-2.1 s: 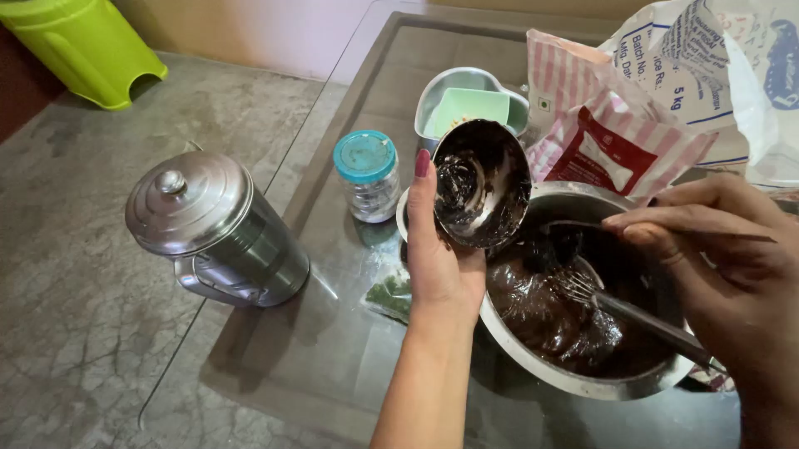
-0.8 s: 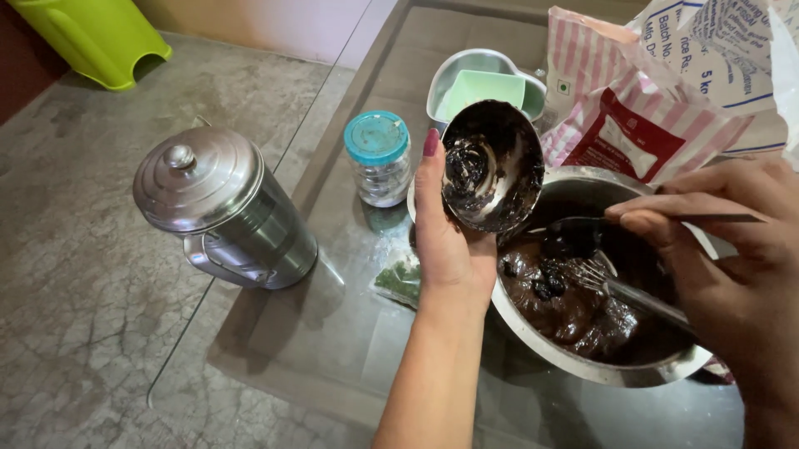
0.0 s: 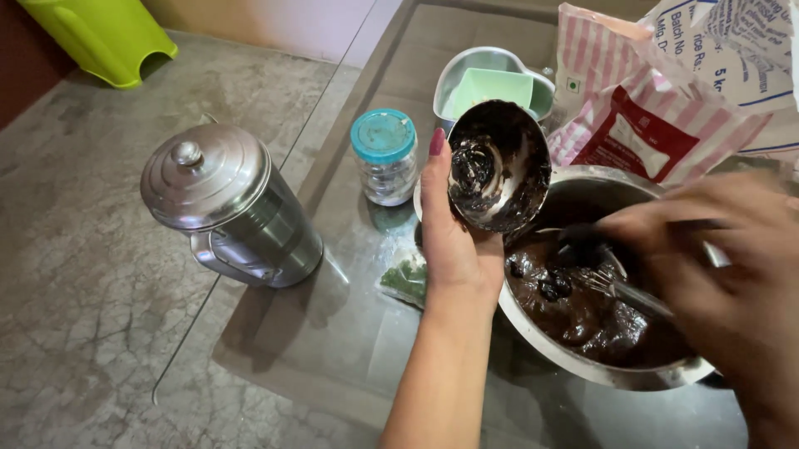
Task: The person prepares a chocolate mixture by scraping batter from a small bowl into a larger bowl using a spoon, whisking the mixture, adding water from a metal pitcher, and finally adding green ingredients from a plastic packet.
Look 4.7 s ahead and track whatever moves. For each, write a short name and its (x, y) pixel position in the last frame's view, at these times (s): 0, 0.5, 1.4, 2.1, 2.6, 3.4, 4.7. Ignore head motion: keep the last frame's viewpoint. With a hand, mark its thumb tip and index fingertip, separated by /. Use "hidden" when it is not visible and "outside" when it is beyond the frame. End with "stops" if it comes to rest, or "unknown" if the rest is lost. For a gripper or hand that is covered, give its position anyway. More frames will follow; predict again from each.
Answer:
small steel bowl coated with chocolate: (498, 166) (496, 169) (478, 167) (478, 170) (479, 169) (480, 169) (577, 182)
steel spoon: (612, 234) (603, 234) (549, 238) (565, 239) (557, 262) (579, 265) (656, 216)
left hand: (429, 155)/(448, 121) (428, 154)/(454, 122) (406, 152)/(455, 132) (407, 153)/(452, 132) (409, 154)/(454, 134) (409, 154)/(454, 130) (511, 162)/(541, 141)
right hand: (621, 223)/(624, 212) (619, 207)/(628, 210) (569, 236)/(562, 221) (594, 233)/(598, 222) (595, 245)/(593, 242) (591, 250)/(578, 244) (663, 201)/(670, 208)

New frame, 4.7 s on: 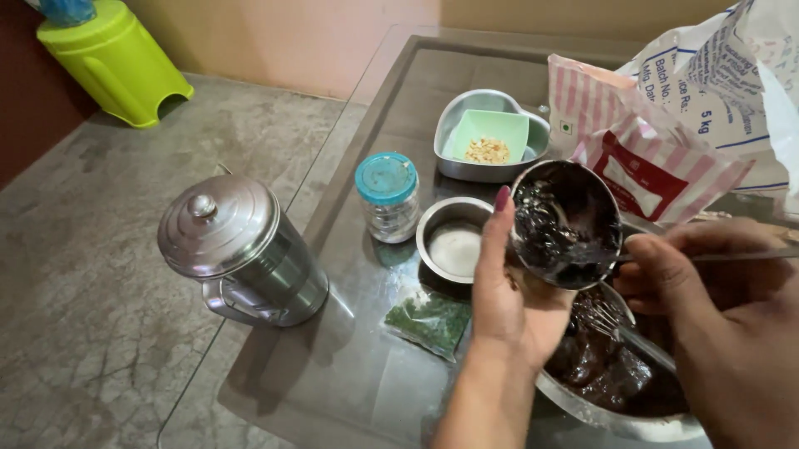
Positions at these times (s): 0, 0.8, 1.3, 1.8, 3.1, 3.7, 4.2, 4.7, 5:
small steel bowl coated with chocolate: (564, 224) (595, 243) (592, 244) (572, 232) (535, 208) (510, 203) (530, 215) (543, 215) (559, 223)
steel spoon: (643, 258) (655, 231) (638, 204) (643, 201) (638, 189) (594, 260) (628, 240) (640, 246) (669, 232)
left hand: (500, 207)/(529, 185) (518, 212)/(591, 209) (504, 201)/(581, 211) (493, 201)/(540, 188) (529, 206)/(526, 158) (478, 212)/(485, 155) (493, 223)/(503, 160) (522, 223)/(513, 161) (540, 221)/(528, 173)
right hand: (648, 244)/(657, 250) (667, 219)/(668, 225) (676, 233)/(661, 218) (684, 221)/(663, 210) (666, 249)/(658, 231) (620, 251)/(595, 253) (688, 223)/(648, 236) (643, 228)/(635, 234) (661, 219)/(662, 230)

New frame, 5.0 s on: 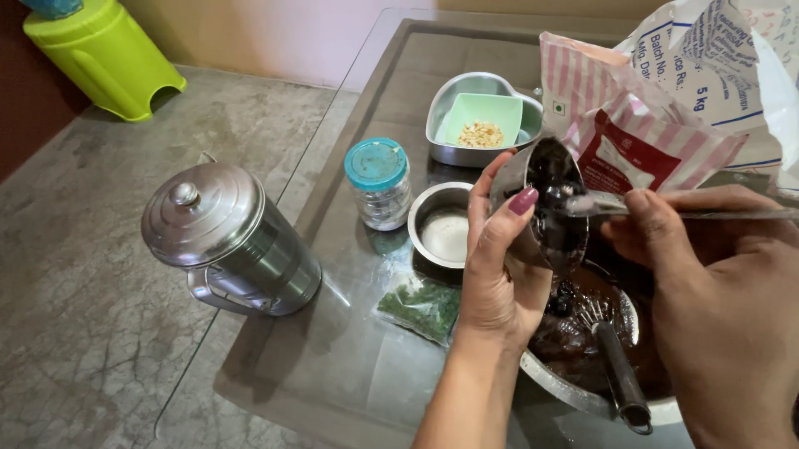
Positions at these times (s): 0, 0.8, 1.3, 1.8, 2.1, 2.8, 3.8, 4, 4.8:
small steel bowl coated with chocolate: (541, 203) (568, 235) (571, 245) (575, 232) (555, 236) (544, 219) (546, 219) (543, 212) (534, 199)
steel spoon: (649, 210) (621, 212) (593, 207) (640, 180) (578, 233) (614, 185) (606, 196) (620, 182) (616, 216)
left hand: (521, 201)/(510, 154) (494, 181)/(586, 200) (505, 177)/(594, 207) (498, 185)/(550, 198) (487, 189)/(532, 199) (476, 188)/(524, 177) (506, 189)/(536, 166) (528, 192)/(542, 161) (540, 224)/(531, 159)
right hand: (640, 196)/(642, 208) (636, 199)/(649, 201) (631, 238)/(618, 217) (632, 221)/(621, 210) (624, 250)/(612, 227) (646, 215)/(635, 203) (651, 203)/(641, 194) (660, 211)/(644, 189) (671, 204)/(639, 213)

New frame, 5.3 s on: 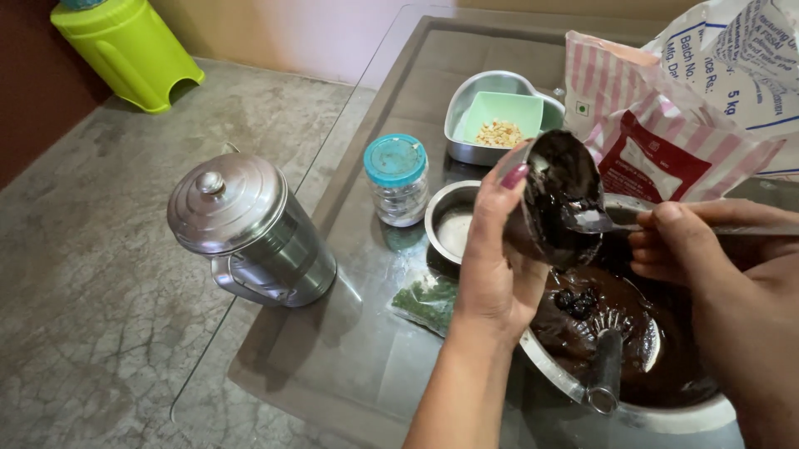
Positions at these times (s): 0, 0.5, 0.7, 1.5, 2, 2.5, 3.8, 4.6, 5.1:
small steel bowl coated with chocolate: (553, 198) (587, 235) (536, 207) (640, 230) (654, 253) (636, 247) (569, 206) (539, 171) (522, 173)
steel spoon: (649, 228) (653, 208) (670, 204) hidden hidden hidden (666, 218) (601, 218) (578, 200)
left hand: (508, 180)/(529, 145) (524, 180)/(579, 191) (463, 167)/(525, 165) (546, 168)/(593, 168) (575, 180)/(620, 193) (564, 182)/(610, 185) (620, 208)/(601, 187) (593, 194)/(575, 177) (573, 182)/(555, 177)
right hand: (672, 207)/(657, 219) (689, 197)/(687, 195) (757, 191)/(714, 206) (661, 249)/(673, 232) (673, 250)/(700, 206) (664, 247)/(676, 230) (646, 215)/(653, 226) (612, 229)/(664, 208) (598, 261)/(601, 246)

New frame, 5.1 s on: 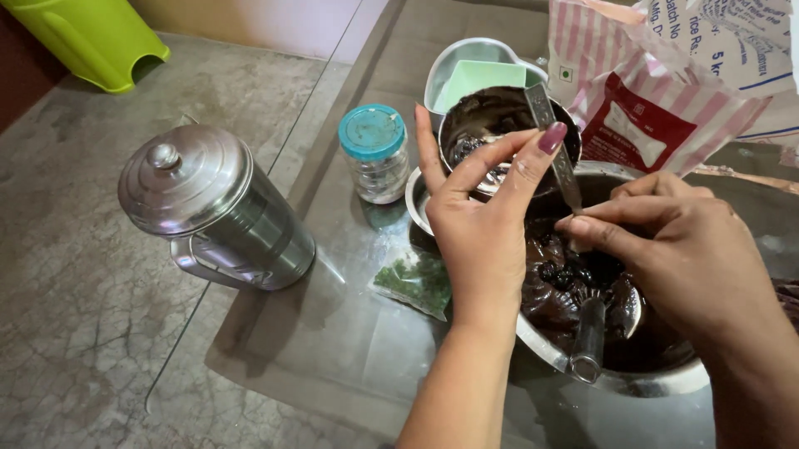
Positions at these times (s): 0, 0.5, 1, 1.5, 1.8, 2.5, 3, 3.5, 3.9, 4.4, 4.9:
small steel bowl coated with chocolate: (502, 137) (528, 147) (503, 142) (461, 138) (452, 142) (452, 146) (471, 141) (476, 138) (462, 141) (454, 142) (503, 144)
steel spoon: (562, 168) (575, 153) (558, 160) (501, 146) (491, 147) (492, 148) (523, 156) (531, 155) (515, 154) (493, 150) (547, 154)
left hand: (555, 145)/(537, 141) (578, 174)/(566, 165) (568, 171)/(550, 168) (516, 149)/(494, 147) (507, 147)/(488, 145) (505, 149)/(486, 149) (535, 166)/(515, 159) (548, 159)/(525, 153) (531, 161)/(510, 156) (503, 149)/(486, 145) (566, 169)/(541, 162)
right hand: (582, 233)/(585, 218) (586, 224)/(602, 205) (569, 261)/(594, 268) (556, 249)/(575, 246) (576, 253)/(581, 240) (569, 248)/(585, 238) (563, 227)/(584, 208) (569, 232)/(585, 222) (564, 236)/(577, 223) (548, 260)/(579, 226) (567, 226)/(575, 215)

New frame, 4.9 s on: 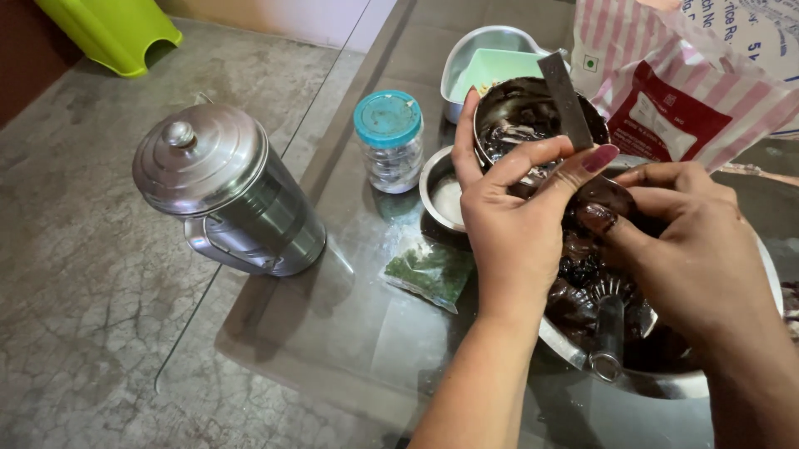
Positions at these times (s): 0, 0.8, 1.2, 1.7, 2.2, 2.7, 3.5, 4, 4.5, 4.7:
small steel bowl coated with chocolate: (534, 131) (472, 125) (467, 131) (470, 129) (468, 128) (472, 131) (474, 133) (582, 153) (613, 183) (618, 175)
steel spoon: (582, 142) (514, 138) (508, 139) (510, 134) (506, 133) (512, 133) (510, 132) (640, 170) (709, 187) (727, 173)
left hand: (602, 158)/(574, 151) (525, 133)/(507, 133) (522, 135)/(500, 137) (524, 131)/(504, 133) (519, 130)/(501, 134) (524, 129)/(502, 134) (522, 130)/(502, 137) (642, 193)/(620, 179) (667, 226)/(639, 179) (585, 127)/(599, 106)
right hand: (595, 220)/(602, 209) (574, 238)/(595, 236) (604, 237)/(603, 219) (601, 231)/(595, 229) (575, 233)/(581, 227) (582, 257)/(580, 239) (607, 246)/(594, 250) (711, 162)/(691, 113) (756, 154)/(739, 141) outside

